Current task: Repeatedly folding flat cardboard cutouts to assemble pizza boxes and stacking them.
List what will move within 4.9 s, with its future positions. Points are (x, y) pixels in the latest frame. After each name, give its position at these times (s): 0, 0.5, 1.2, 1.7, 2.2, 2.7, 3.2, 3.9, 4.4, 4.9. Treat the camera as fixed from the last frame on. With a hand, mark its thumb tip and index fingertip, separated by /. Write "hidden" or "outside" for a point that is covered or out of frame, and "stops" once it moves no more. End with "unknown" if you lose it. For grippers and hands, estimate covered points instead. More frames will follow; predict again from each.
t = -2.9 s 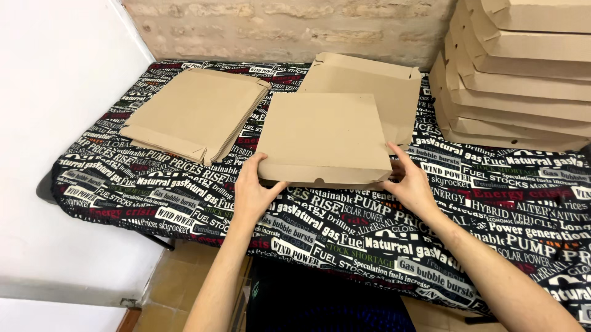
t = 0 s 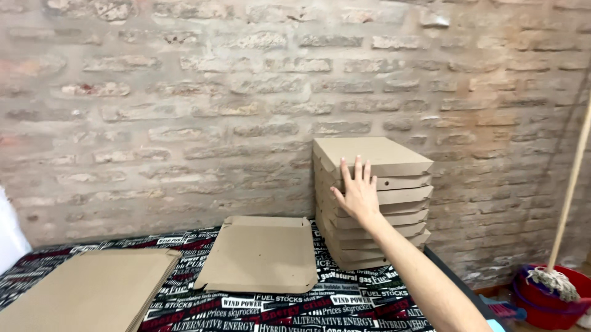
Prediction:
assembled brown pizza box: (371, 157) hidden hidden hidden hidden (332, 170) stops
cardboard pizza box base cutout: (92, 291) (92, 291) (75, 306) (67, 291) (130, 295) (181, 313) (188, 324) outside (203, 311) (188, 313)
right hand: (331, 188)/(342, 160) (322, 320)/(313, 303) (310, 331)/(304, 319) outside/(304, 323) (252, 289)/(260, 236) (274, 255)/(267, 247) (290, 251)/(283, 242) (267, 287)/(260, 236) (281, 257)/(274, 249) (269, 278)/(275, 237)

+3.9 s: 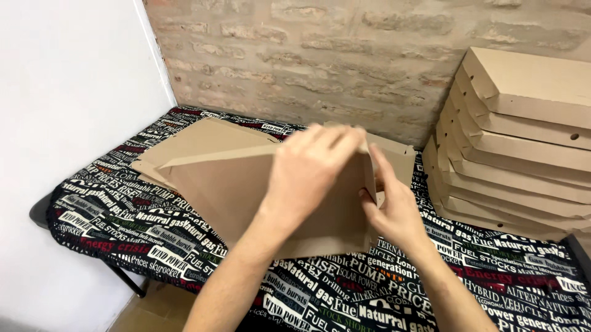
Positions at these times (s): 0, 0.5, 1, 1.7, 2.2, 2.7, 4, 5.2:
cardboard pizza box base cutout: (277, 198) (309, 193) (295, 189) (312, 192) (298, 189) (290, 193) (350, 196) (350, 196)
left hand: (340, 140)/(358, 137) (248, 151)/(264, 125) (344, 163)/(362, 150) (275, 141)/(280, 120) (359, 153)/(381, 151) (357, 163)/(373, 155) (239, 196)/(219, 191) (234, 196)/(217, 195)
right hand: (365, 195)/(374, 145) (390, 173)/(386, 163) (370, 188)/(391, 151) (391, 164)/(388, 154) (400, 162)/(390, 150) (376, 190)/(389, 137) (346, 206)/(338, 197) (298, 257)/(291, 253)

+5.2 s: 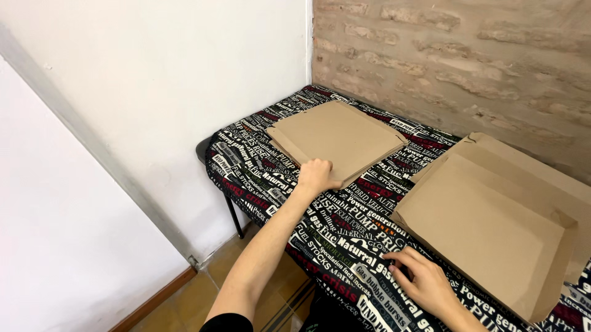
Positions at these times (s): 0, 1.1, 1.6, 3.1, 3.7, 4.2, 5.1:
cardboard pizza box lid cutout: (337, 140) (337, 139) (340, 132) (415, 236) (444, 238) (439, 204) (447, 244)
left hand: (340, 182)/(325, 176) (342, 179)/(327, 176) (330, 164)/(329, 164) (496, 192)/(509, 203) (345, 146)/(343, 123) (524, 141)/(536, 127) (483, 177)/(511, 178)
right hand: (391, 267)/(383, 260) (391, 266)/(383, 258) (390, 265)/(382, 257) (563, 233)/(544, 208) outside outside (561, 223)/(557, 199)

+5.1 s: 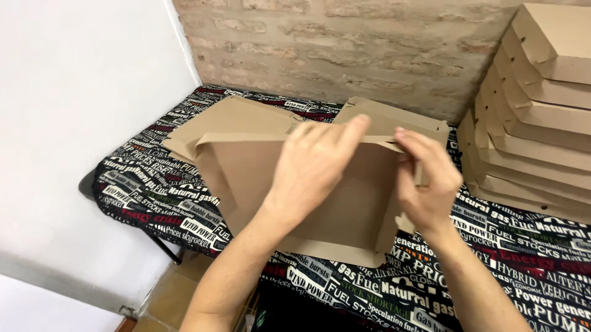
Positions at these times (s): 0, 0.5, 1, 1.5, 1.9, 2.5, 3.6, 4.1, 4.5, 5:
cardboard pizza box lid cutout: (305, 196) (323, 187) (273, 174) (288, 184) (287, 187) (298, 155) (291, 198) (299, 194) (306, 195) (305, 195)
left hand: (342, 133)/(359, 128) (235, 129)/(239, 118) (355, 137)/(361, 129) (362, 140)/(370, 140) (344, 142)/(352, 133) (219, 100)/(226, 87) (362, 140)/(374, 139) (259, 152)/(273, 139) (252, 152)/(260, 144) (251, 158)/(258, 149)
right hand: (404, 152)/(395, 135) (405, 141)/(406, 138) (388, 161)/(407, 135) (399, 148)/(397, 144) (390, 158)/(377, 138) (389, 158)/(392, 141) (378, 173)/(392, 124) (415, 156)/(383, 126) (406, 155)/(398, 146) (392, 164)/(389, 145)

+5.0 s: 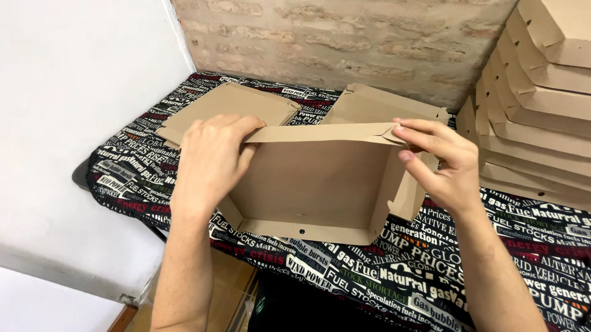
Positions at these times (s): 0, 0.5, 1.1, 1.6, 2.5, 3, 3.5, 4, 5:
cardboard pizza box lid cutout: (309, 180) (320, 107) (399, 103) (386, 102) (376, 155) (372, 167) (374, 170) (376, 171) (378, 166)
left hand: (254, 142)/(261, 134) (248, 92)/(267, 80) (309, 91)/(328, 70) (292, 97)/(308, 80) (301, 166)/(317, 145) (312, 202)/(315, 160) (306, 207)/(312, 166) (304, 208)/(312, 168) (325, 214)/(313, 197)
right hand: (398, 147)/(396, 128) (426, 138)/(436, 114) (490, 111)/(493, 111) (463, 121)/(460, 101) (423, 215)/(428, 180) (423, 233)/(432, 195) (428, 242)/(431, 202) (423, 245)/(429, 210) (439, 226)/(439, 204)

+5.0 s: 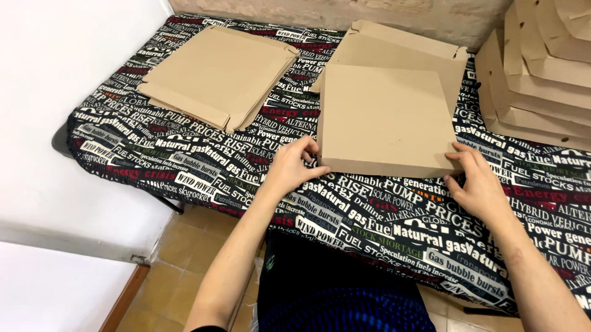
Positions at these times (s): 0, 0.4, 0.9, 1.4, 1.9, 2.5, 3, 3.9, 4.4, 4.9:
cardboard pizza box base cutout: hidden hidden hidden hidden hidden (391, 170) (504, 59) outside outside outside
cardboard pizza box lid cutout: (386, 118) (385, 119) (385, 117) (385, 116) (370, 127) (388, 152) (504, 34) outside outside outside
left hand: (329, 173)/(315, 155) (332, 174)/(316, 168) (325, 164)/(331, 141) (319, 145)/(317, 135) (275, 137)/(281, 127) (283, 139)/(297, 131) (286, 128)/(301, 124) (307, 151)/(310, 142) unknown
right hand: (448, 180)/(449, 156) (438, 178)/(449, 157) (428, 179)/(441, 147) (434, 174)/(442, 149) (406, 162)/(396, 151) (493, 139)/(517, 109) outside outside outside outside

